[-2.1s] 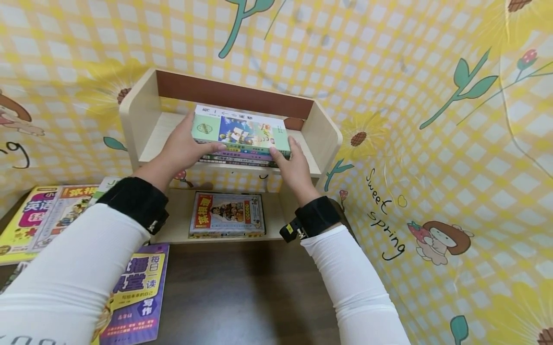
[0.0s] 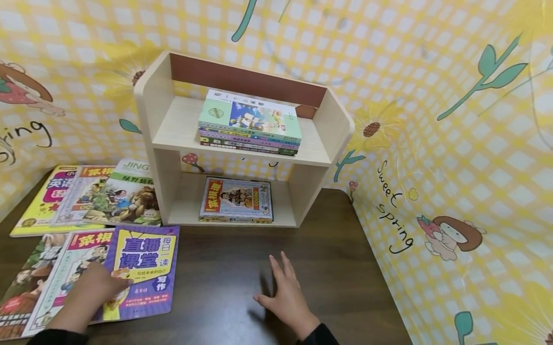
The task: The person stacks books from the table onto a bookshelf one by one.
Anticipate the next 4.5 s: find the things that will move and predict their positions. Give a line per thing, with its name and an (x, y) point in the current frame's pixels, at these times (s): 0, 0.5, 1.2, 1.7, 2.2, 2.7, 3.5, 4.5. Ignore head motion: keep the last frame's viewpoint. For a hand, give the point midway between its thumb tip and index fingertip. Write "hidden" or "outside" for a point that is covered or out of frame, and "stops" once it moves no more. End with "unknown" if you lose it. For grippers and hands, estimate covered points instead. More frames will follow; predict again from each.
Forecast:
purple and yellow book: hidden hidden (205, 254) (216, 255) (219, 255) (225, 253) (225, 264) (226, 254)
right hand: (254, 273) (248, 267) (237, 247) (238, 256) (240, 256) (249, 249) (250, 255) (255, 236)

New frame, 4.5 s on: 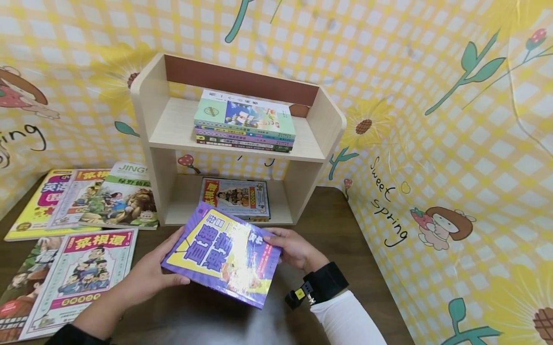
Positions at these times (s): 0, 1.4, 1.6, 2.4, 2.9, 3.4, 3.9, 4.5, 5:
purple and yellow book: (225, 251) (224, 209) (228, 209) (234, 209) (236, 200) (237, 194) stops
left hand: (182, 249) (187, 220) (191, 220) (204, 219) (205, 212) (205, 207) (207, 204) (203, 209) (149, 230)
right hand: (252, 233) (246, 218) (247, 219) (255, 223) (259, 219) (259, 213) (257, 212) (254, 215) (253, 234)

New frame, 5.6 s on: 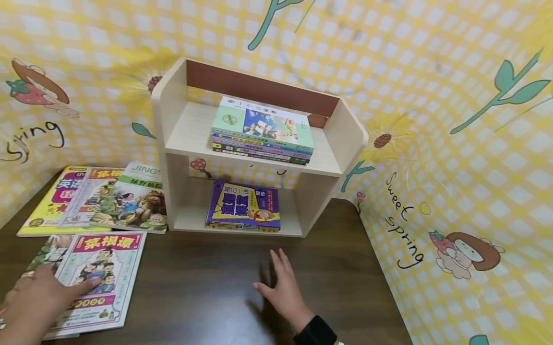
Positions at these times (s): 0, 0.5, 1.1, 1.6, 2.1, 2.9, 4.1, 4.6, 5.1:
white and pink cartoon book: (94, 279) (97, 281) (112, 277) (177, 253) (213, 244) (223, 262) (228, 253) (227, 226) (235, 194)
left hand: (64, 281) (63, 283) (80, 274) (144, 257) (184, 248) (179, 243) (181, 248) (177, 233) (184, 207)
right hand: (255, 263) (253, 265) (252, 259) (246, 249) (237, 252) (250, 253) (261, 231) (281, 212) (283, 210)

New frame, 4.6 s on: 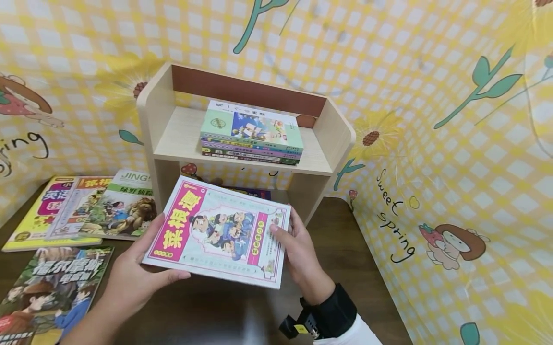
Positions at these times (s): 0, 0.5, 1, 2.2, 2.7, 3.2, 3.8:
white and pink cartoon book: (219, 230) (226, 197) (236, 181) (249, 137) (252, 130) (252, 124) (253, 120)
left hand: (168, 239) (174, 213) (183, 193) (211, 137) (219, 130) (221, 123) (221, 119)
right hand: (273, 213) (274, 211) (280, 196) (284, 152) unknown

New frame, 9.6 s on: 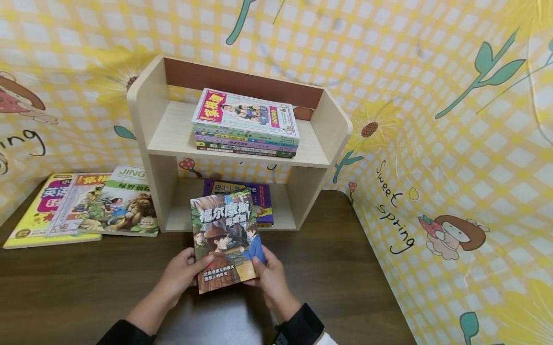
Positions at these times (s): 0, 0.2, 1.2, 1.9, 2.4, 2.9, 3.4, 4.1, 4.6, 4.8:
Sherlock Holmes illustrated book: (227, 240) (230, 241) (226, 268) (227, 262) (228, 251) (227, 227) (225, 224) (230, 226) stops
left hand: (202, 256) (193, 254) (179, 248) (184, 249) (185, 246) (184, 237) (185, 233) (193, 235) (197, 236) (198, 233)
right hand: (247, 249) (252, 248) (255, 255) (254, 247) (258, 228) (266, 219) (254, 229) stops

